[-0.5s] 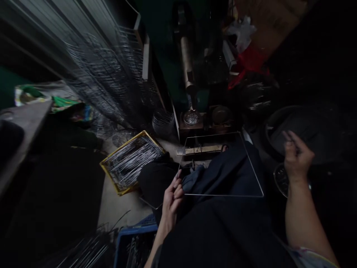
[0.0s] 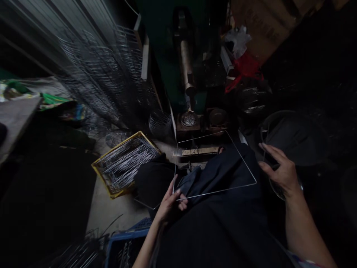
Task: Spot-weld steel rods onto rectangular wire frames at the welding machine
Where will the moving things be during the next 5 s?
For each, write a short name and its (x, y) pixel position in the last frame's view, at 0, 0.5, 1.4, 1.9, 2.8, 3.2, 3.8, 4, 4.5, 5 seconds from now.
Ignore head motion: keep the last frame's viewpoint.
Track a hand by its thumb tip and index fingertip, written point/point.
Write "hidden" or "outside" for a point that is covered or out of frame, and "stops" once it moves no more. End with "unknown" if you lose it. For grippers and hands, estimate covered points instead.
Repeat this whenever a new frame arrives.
rectangular wire frame: (211, 164) (204, 159) (213, 159) (209, 155) (205, 153) (204, 152) (204, 150) (204, 149) (196, 129) (187, 95)
straight steel rod: (263, 143) (214, 153) (200, 158) (209, 149) (202, 151) (201, 148) (200, 146) (200, 145) (196, 128) (184, 94)
left hand: (181, 190)/(176, 178) (178, 188)/(169, 174) (184, 187)/(175, 174) (179, 186)/(171, 171) (176, 189)/(165, 174) (175, 189)/(164, 173) (176, 187)/(165, 171) (176, 187)/(166, 171) (175, 163)/(164, 150) (165, 121)/(157, 112)
right hand: (259, 161)/(263, 145) (220, 187)/(213, 165) (209, 193)/(200, 170) (215, 184)/(209, 161) (215, 191)/(203, 168) (215, 189)/(203, 167) (214, 186)/(203, 165) (213, 186)/(203, 164) (205, 162)/(199, 142) (201, 118)/(200, 104)

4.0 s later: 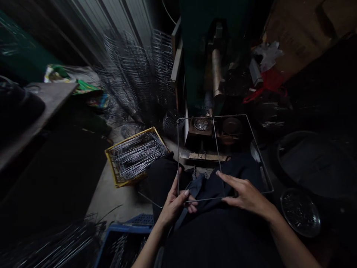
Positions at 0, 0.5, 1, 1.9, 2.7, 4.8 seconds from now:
rectangular wire frame: (221, 157) (216, 136) (211, 101) (209, 96) (208, 123) (223, 139)
straight steel rod: (218, 153) (215, 134) (208, 100) (207, 95) (207, 123) (222, 142)
left hand: (188, 191)/(178, 172) (190, 166)/(179, 151) (186, 122)/(178, 113) (187, 115)/(179, 106) (183, 146)/(175, 135) (208, 153)/(206, 156)
right hand: (226, 198)/(218, 172) (220, 171)/(217, 150) (221, 125)/(222, 111) (220, 117)/(225, 103) (242, 132)/(239, 131) (294, 201)/(295, 202)

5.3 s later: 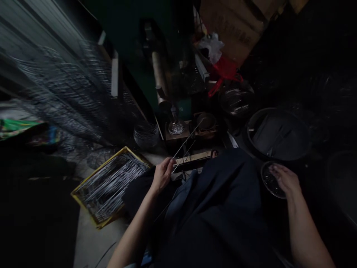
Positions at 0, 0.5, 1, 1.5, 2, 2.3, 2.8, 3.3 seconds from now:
rectangular wire frame: (186, 141) (179, 140) (173, 137) (172, 132) (171, 128) (169, 128) (168, 129) (172, 120)
straight steel rod: (187, 145) (179, 147) (172, 142) (171, 138) (169, 135) (168, 133) (168, 133) (170, 125)
small metal piece: (272, 168) (254, 162) (176, 140) (174, 135) (173, 129) (172, 127) (172, 127) (175, 122)
left hand: (173, 161)/(175, 164) (165, 165)/(170, 168) (163, 165)/(169, 168) (163, 160)/(168, 162) (163, 154)/(169, 156) (163, 152)/(168, 154) (162, 150)/(167, 155) (164, 142)/(169, 145)
right hand: (272, 167)/(271, 167) (252, 160)/(254, 161) (175, 140)/(178, 143) (174, 135)/(178, 137) (173, 129)/(177, 132) (173, 128)/(176, 130) (172, 127)/(175, 130) (176, 121)/(180, 124)

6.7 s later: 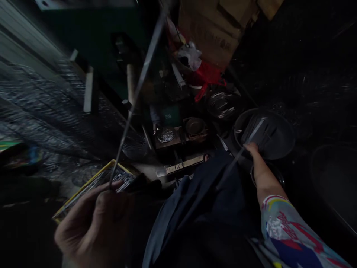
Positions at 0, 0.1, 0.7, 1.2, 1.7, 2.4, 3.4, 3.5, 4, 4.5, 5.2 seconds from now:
rectangular wire frame: (181, 127) (194, 165) (178, 195) (170, 183) (167, 185) (180, 181) (172, 181) (172, 179) (170, 176) (168, 172) (143, 115)
straight steel rod: hidden hidden hidden (224, 141) (190, 168) (162, 188) (168, 178) (168, 177) (167, 174) (165, 170) (139, 114)
left hand: (119, 197)/(119, 183) (117, 208)/(120, 202) (147, 248)/(143, 223) (139, 243)/(138, 221) (143, 236)/(136, 215) (152, 230)/(146, 209) (139, 243)/(132, 217) (140, 241)/(131, 217) (139, 239)/(130, 214) (140, 229)/(133, 206) (122, 149)/(113, 138)
right hand: (243, 142)/(245, 144) (245, 142)/(246, 144) (247, 152)/(247, 147) (234, 167)/(232, 150) (201, 198)/(192, 177) (178, 226)/(165, 204) (189, 224)/(171, 203) (189, 222)/(171, 202) (188, 218)/(170, 198) (182, 210)/(168, 191) (164, 134)/(161, 119)

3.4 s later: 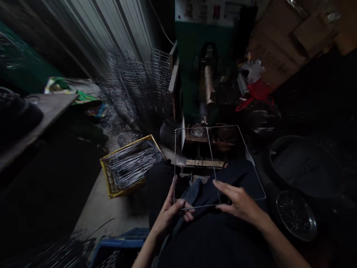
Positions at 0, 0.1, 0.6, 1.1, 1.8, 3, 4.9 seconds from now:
rectangular wire frame: (216, 165) (216, 164) (216, 161) (214, 157) (205, 107) (201, 108) (204, 141)
straight steel rod: (213, 162) (213, 161) (213, 158) (212, 155) (203, 105) (200, 105) (204, 142)
left hand: (184, 199)/(174, 180) (184, 198)/(173, 180) (184, 196)/(173, 177) (185, 190)/(176, 173) (184, 126)/(176, 117) (183, 126)/(175, 118) (195, 151)/(195, 156)
right hand: (221, 207)/(213, 181) (221, 206)/(214, 181) (221, 202)/(214, 178) (218, 193)/(213, 171) (214, 127)/(216, 114) (229, 108)/(229, 109) unknown

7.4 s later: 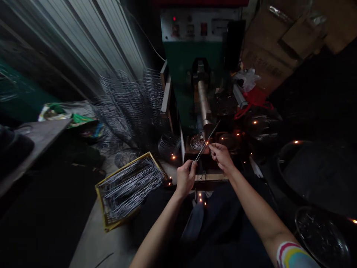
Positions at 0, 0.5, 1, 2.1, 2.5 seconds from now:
rectangular wire frame: (207, 141) (208, 138) (215, 153) hidden hidden
straight steel rod: (204, 148) (205, 144) (214, 154) hidden hidden
left hand: (196, 162)/(198, 167) (198, 155)/(201, 161) (202, 166)/(202, 170) (93, 209)/(94, 209) (109, 207)/(108, 209)
right hand: (209, 145)/(211, 149) (211, 139)/(212, 143) (215, 219)/(212, 218) (203, 221)/(204, 219) (203, 221)/(205, 217)

